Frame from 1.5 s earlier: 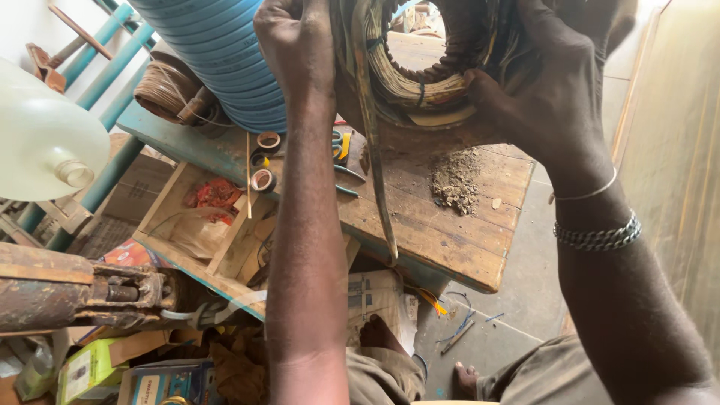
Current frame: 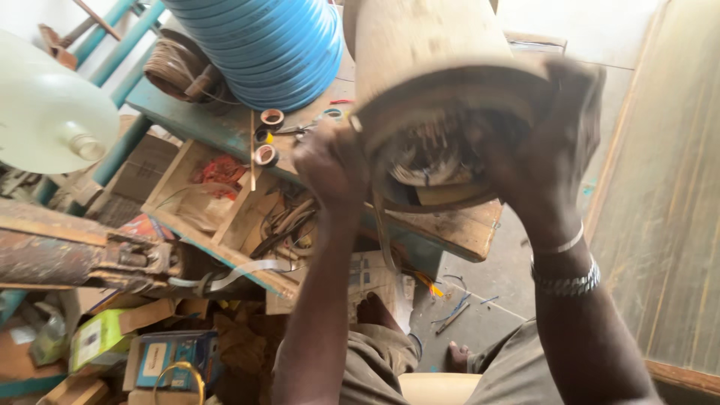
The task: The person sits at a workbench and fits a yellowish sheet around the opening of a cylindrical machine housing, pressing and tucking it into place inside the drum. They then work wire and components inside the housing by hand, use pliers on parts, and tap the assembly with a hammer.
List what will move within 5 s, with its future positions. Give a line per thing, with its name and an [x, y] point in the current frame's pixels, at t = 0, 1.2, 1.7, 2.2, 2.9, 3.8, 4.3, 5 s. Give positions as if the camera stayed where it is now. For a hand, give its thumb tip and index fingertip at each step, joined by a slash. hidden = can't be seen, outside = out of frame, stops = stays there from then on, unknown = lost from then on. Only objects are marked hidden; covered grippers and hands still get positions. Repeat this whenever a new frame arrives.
cylindrical metal motor housing: [439, 96] [429, 47] [435, 57] [440, 41] [454, 24] [395, 96] [437, 126] [428, 137]
yellowish-green insulation sheet: hidden hidden hidden [301, 107] [301, 107] [301, 107] [301, 107] [360, 225]
left hand: [346, 120]/[349, 146] [463, 87]/[443, 92] [326, 4]/[317, 9] [395, 82]/[369, 92] outside [328, 91]/[342, 86] [411, 158]/[345, 87] [316, 162]/[310, 156]
right hand: [468, 119]/[549, 75] outside [499, 56]/[520, 17] outside [388, 58]/outside [481, 79]/[488, 58] [545, 79]/[560, 59] [459, 257]/[464, 253]

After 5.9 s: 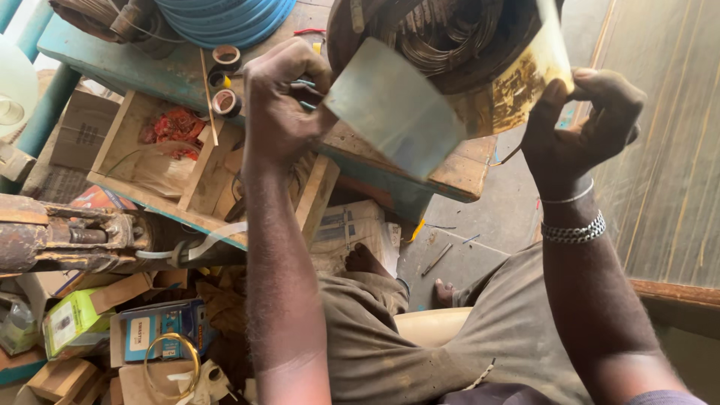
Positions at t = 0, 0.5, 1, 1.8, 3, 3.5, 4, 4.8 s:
yellowish-green insulation sheet: [433, 113] [439, 72] [444, 69] [445, 37] outside outside outside outside
left hand: [358, 79]/[325, 90] [368, 76]/[356, 80] [389, 100]/[358, 97] [384, 95]/[376, 91] [383, 39]/[383, 27] [379, 42]/[367, 40] [377, 40]/[364, 39] [392, 44]/[373, 40]
right hand: [562, 78]/[588, 77] [557, 46]/[582, 52] [548, 58]/[587, 66] [532, 43]/[560, 47] [503, 19]/[515, 27] [534, 16]/[531, 26] [536, 33]/[546, 16] [497, 50]/[515, 58]

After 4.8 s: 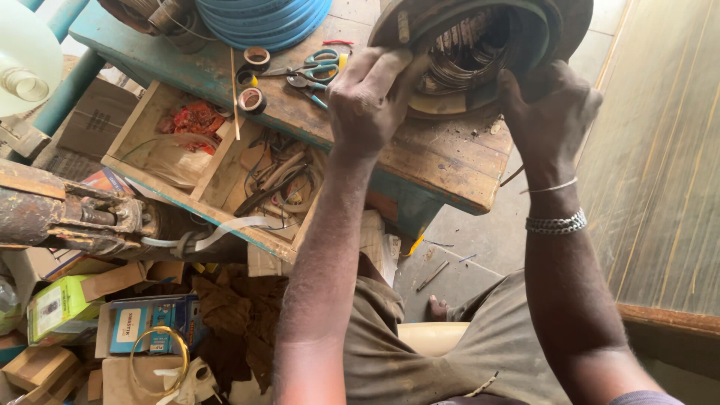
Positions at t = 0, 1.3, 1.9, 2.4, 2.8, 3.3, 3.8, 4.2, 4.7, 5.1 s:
yellowish-green insulation sheet: [512, 28] [518, 43] [527, 42] stops
black tape roll with red-white core: [251, 100] [251, 100] [251, 100] [251, 100] [251, 100] [251, 97] [252, 94] [269, 79] [445, 147] [447, 150]
left hand: [422, 64]/[405, 58] [410, 67]/[389, 65] [405, 72]/[388, 66] [407, 81]/[393, 64] [410, 77]/[394, 65] [306, 42]/[301, 49] [264, 101]/[254, 99] [281, 91]/[280, 77] [418, 164]/[441, 152] [447, 174]/[444, 159]
right hand: [512, 79]/[527, 88] [467, 97]/[478, 112] [449, 142]/[453, 114] [457, 110]/[464, 114] [476, 98]/[472, 106] [433, 176]/[431, 167] [436, 169]/[435, 160] [433, 167]/[432, 160] [463, 153]/[466, 130] [471, 145]/[472, 145]

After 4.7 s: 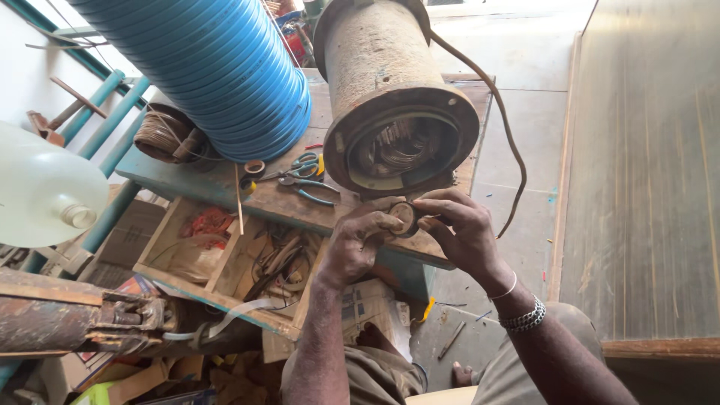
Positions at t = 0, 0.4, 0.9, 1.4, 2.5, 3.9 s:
black tape roll with red-white core: [403, 218] [409, 220] [398, 215] [404, 216] [428, 218] [414, 204]
left hand: [386, 235]/[401, 223] [414, 240]/[408, 228] [412, 236]/[401, 219] [421, 243]/[404, 217] [419, 234]/[430, 219] [399, 207]/[407, 185]
right hand: [420, 221]/[417, 203] [430, 212]/[431, 212] [423, 230]/[443, 182] [428, 220]/[428, 197] [453, 206]/[459, 210] [409, 215]/[404, 201]

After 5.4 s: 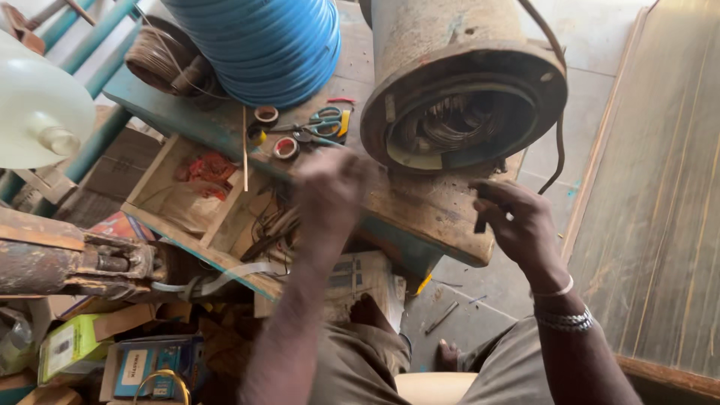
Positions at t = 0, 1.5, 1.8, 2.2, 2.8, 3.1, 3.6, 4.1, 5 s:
strip of black tape: [481, 218] [474, 193] [475, 199] [472, 200] [465, 192] [457, 208] [441, 210] [445, 228] [468, 167]
left hand: [370, 161]/[356, 163] [449, 200]/[452, 163] [452, 201]/[454, 158] [441, 203]/[454, 160] [447, 191]/[451, 159] [453, 198]/[452, 157] [432, 199]/[447, 155] [424, 204]/[446, 155] [434, 203]/[452, 161]
right hand: [476, 204]/[474, 183] [475, 203]/[458, 154] [472, 209]/[473, 158] [473, 210]/[474, 168] [468, 201]/[481, 171] [469, 220]/[485, 156] [452, 224]/[476, 152] [474, 209]/[476, 194] [478, 161]/[481, 161]

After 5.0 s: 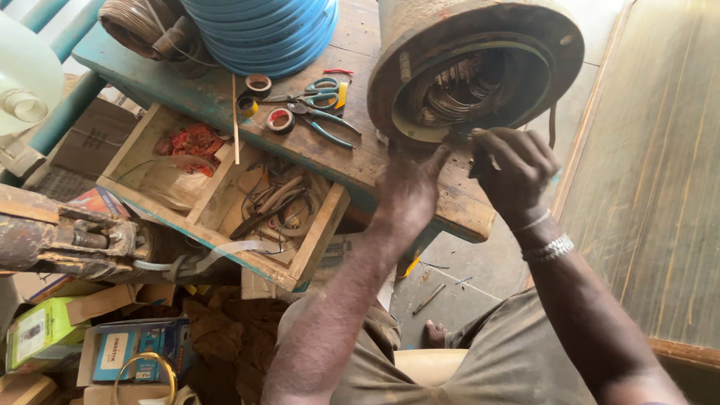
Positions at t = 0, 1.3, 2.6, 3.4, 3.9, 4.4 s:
strip of black tape: [464, 144] hidden [459, 147] [460, 134] stops
left hand: [427, 181]/[447, 139] [449, 189]/[455, 138] [418, 176]/[445, 126] [416, 173]/[443, 127] [417, 173]/[444, 125] [416, 173]/[438, 127]
right hand: [476, 138]/[479, 137] [468, 128]/[467, 130] [482, 177]/[465, 157] [483, 180]/[464, 133] [485, 176]/[457, 128] [483, 175]/[454, 125]

